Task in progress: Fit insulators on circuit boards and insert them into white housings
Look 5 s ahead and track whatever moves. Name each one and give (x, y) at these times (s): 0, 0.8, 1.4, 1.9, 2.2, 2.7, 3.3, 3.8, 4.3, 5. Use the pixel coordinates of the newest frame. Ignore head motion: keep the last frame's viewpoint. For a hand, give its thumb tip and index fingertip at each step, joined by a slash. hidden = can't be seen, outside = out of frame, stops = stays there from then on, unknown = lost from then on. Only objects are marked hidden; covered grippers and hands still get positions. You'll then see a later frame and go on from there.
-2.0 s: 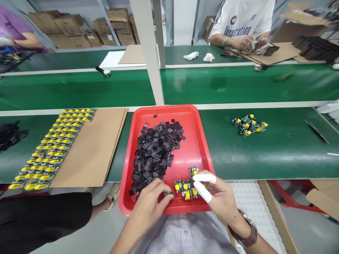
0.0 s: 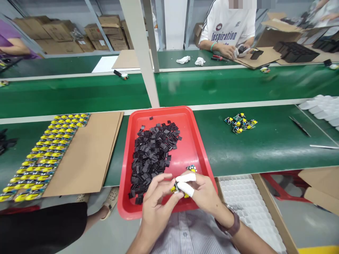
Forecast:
green circuit board with yellow transformer: (175, 188) (173, 189) (233, 122) (219, 126) stops
green circuit board with yellow transformer: (177, 185) (177, 185) (177, 185) (176, 194) (162, 190) (166, 185) (173, 188) (172, 188) (169, 191) (230, 131)
small black insulator: hidden hidden hidden hidden (173, 166) (172, 183) (175, 182) (175, 185) (172, 184) hidden
left hand: (178, 194)/(177, 184) (173, 192)/(177, 180) (172, 192)/(171, 180) (175, 195)/(181, 191) (159, 187)/(165, 180) (169, 194)/(167, 178) (176, 197)/(173, 183) (174, 193)/(174, 179) (169, 195)/(169, 182) (169, 188)/(165, 171)
right hand: (179, 185)/(174, 183) (181, 192)/(176, 185) (230, 118)/(230, 116) (171, 158)/(171, 159) (177, 167)/(173, 166) (177, 186)/(172, 182) (180, 190)/(174, 191) (177, 184)/(175, 178) (174, 195)/(173, 186) (230, 131)/(228, 133)

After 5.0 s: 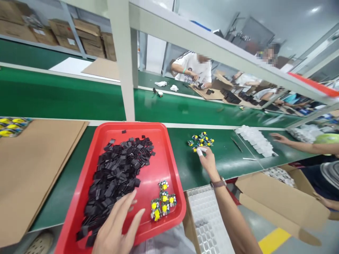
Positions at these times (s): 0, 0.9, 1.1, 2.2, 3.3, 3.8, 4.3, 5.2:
green circuit board with yellow transformer: (155, 205) (156, 213) (152, 210) (144, 206) (146, 212) (148, 210) (152, 209) (153, 212)
small black insulator: hidden hidden (151, 156) (154, 204) hidden hidden (153, 204) (156, 207)
left hand: (139, 215)/(136, 194) (155, 218)/(158, 217) (151, 223)/(156, 222) (149, 210)/(147, 200) (144, 223)/(142, 213) (149, 223)/(146, 205) (154, 223)/(152, 205) (152, 220)/(155, 206)
right hand: (197, 149)/(195, 151) (154, 156)/(153, 156) (155, 157)/(153, 158) (157, 209)/(157, 206) (155, 210)/(155, 206) (154, 210)/(154, 207) (157, 214)/(155, 215) (157, 208)/(157, 204)

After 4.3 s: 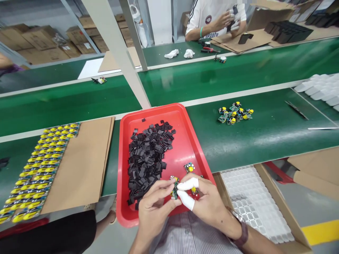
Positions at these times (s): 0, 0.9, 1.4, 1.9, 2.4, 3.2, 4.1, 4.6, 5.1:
green circuit board with yellow transformer: (175, 191) (177, 193) (173, 189) (172, 194) (169, 194) (233, 121) hidden hidden hidden
green circuit board with yellow transformer: (174, 179) (174, 179) (174, 179) (174, 179) (174, 179) (174, 179) (179, 184) (151, 192) (167, 199)
small black insulator: (177, 186) (180, 188) (176, 184) (174, 188) (170, 191) hidden hidden hidden hidden
small black insulator: hidden hidden hidden hidden hidden hidden hidden (163, 166) (168, 190)
left hand: (180, 201)/(175, 187) (179, 197)/(178, 187) (173, 193)/(172, 181) (172, 196)/(171, 189) (170, 195)/(169, 187) (178, 185)/(174, 172) (176, 190)/(180, 183) (150, 200)/(150, 186) (164, 189)/(173, 197)
right hand: (182, 194)/(179, 196) (181, 189)/(181, 185) (180, 193)/(177, 182) (178, 199)/(173, 186) (176, 198)/(166, 189) (233, 121)/(227, 123) (183, 161)/(177, 157) (168, 169)/(169, 170) (174, 191)/(169, 192)

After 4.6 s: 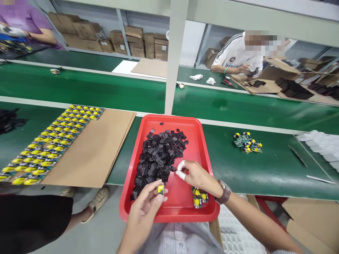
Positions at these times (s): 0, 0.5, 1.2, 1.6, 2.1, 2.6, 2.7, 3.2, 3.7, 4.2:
green circuit board with yellow transformer: (160, 190) (178, 199) (181, 184) (184, 189) (180, 191) (182, 198) (184, 200) (186, 197) (186, 193) (187, 192)
small black insulator: (173, 169) (183, 190) (192, 187) (188, 187) (186, 192) (185, 197) (187, 199) (187, 193) (188, 189) (187, 190)
left hand: (160, 196)/(161, 183) (177, 188)/(183, 199) (180, 188)/(179, 174) (181, 196)/(183, 184) (185, 204)/(182, 183) (185, 208)/(183, 189) (187, 209)/(185, 189) (190, 205)/(190, 189) (184, 198)/(188, 186) (183, 197)/(189, 184)
right hand: (177, 173)/(178, 174) (187, 193)/(185, 191) (195, 190)/(193, 186) (191, 191)/(188, 186) (190, 196)/(188, 192) (190, 204)/(184, 200) (191, 206)/(185, 202) (193, 203)/(186, 200) (191, 202)/(188, 186) (188, 201)/(185, 191)

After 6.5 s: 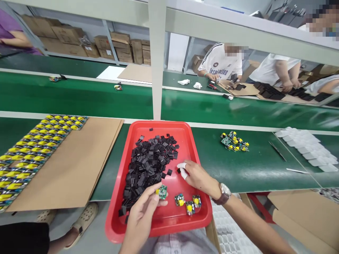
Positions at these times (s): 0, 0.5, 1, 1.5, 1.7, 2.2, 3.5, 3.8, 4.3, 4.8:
green circuit board with yellow transformer: (162, 192) (174, 186) (183, 189) (181, 193) (181, 193) (182, 194) (183, 195) (182, 199) (178, 202) (176, 200)
small black insulator: (179, 170) (177, 192) (188, 191) (183, 193) (182, 193) (182, 193) (181, 193) (181, 196) (177, 201) (174, 198)
left hand: (157, 196)/(161, 187) (173, 190)/(177, 193) (181, 198)/(178, 181) (175, 203)/(173, 194) (175, 204)/(174, 194) (175, 203)/(175, 194) (181, 205)/(178, 194) (176, 207)/(179, 194) (173, 210)/(178, 195) (171, 207)/(176, 194)
right hand: (182, 172)/(176, 173) (182, 198)/(180, 188) (193, 191)/(191, 187) (186, 196)/(186, 192) (184, 197)/(184, 195) (185, 200)/(186, 201) (184, 196)/(180, 193) (182, 206)/(179, 194) (180, 209)/(176, 200) (179, 210)/(177, 199)

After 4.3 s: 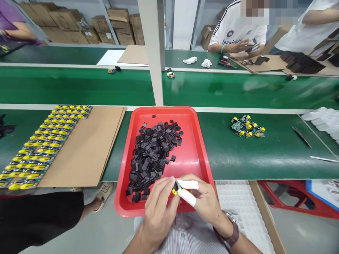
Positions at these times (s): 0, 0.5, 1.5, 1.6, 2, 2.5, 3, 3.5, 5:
green circuit board with yellow transformer: hidden hidden (181, 180) (181, 180) (179, 185) (164, 180) (172, 188) (176, 184) (183, 189)
small black insulator: (173, 158) (173, 158) (173, 158) (173, 158) (169, 159) (175, 177) (178, 185) (185, 184) (186, 185)
right hand: (180, 193)/(176, 185) (179, 194)/(177, 184) (228, 122)/(230, 116) (226, 121)/(226, 117) (173, 162)/(171, 161) (178, 178)/(176, 175) (179, 188)/(178, 183) (188, 187)/(187, 185) (188, 190)/(187, 185)

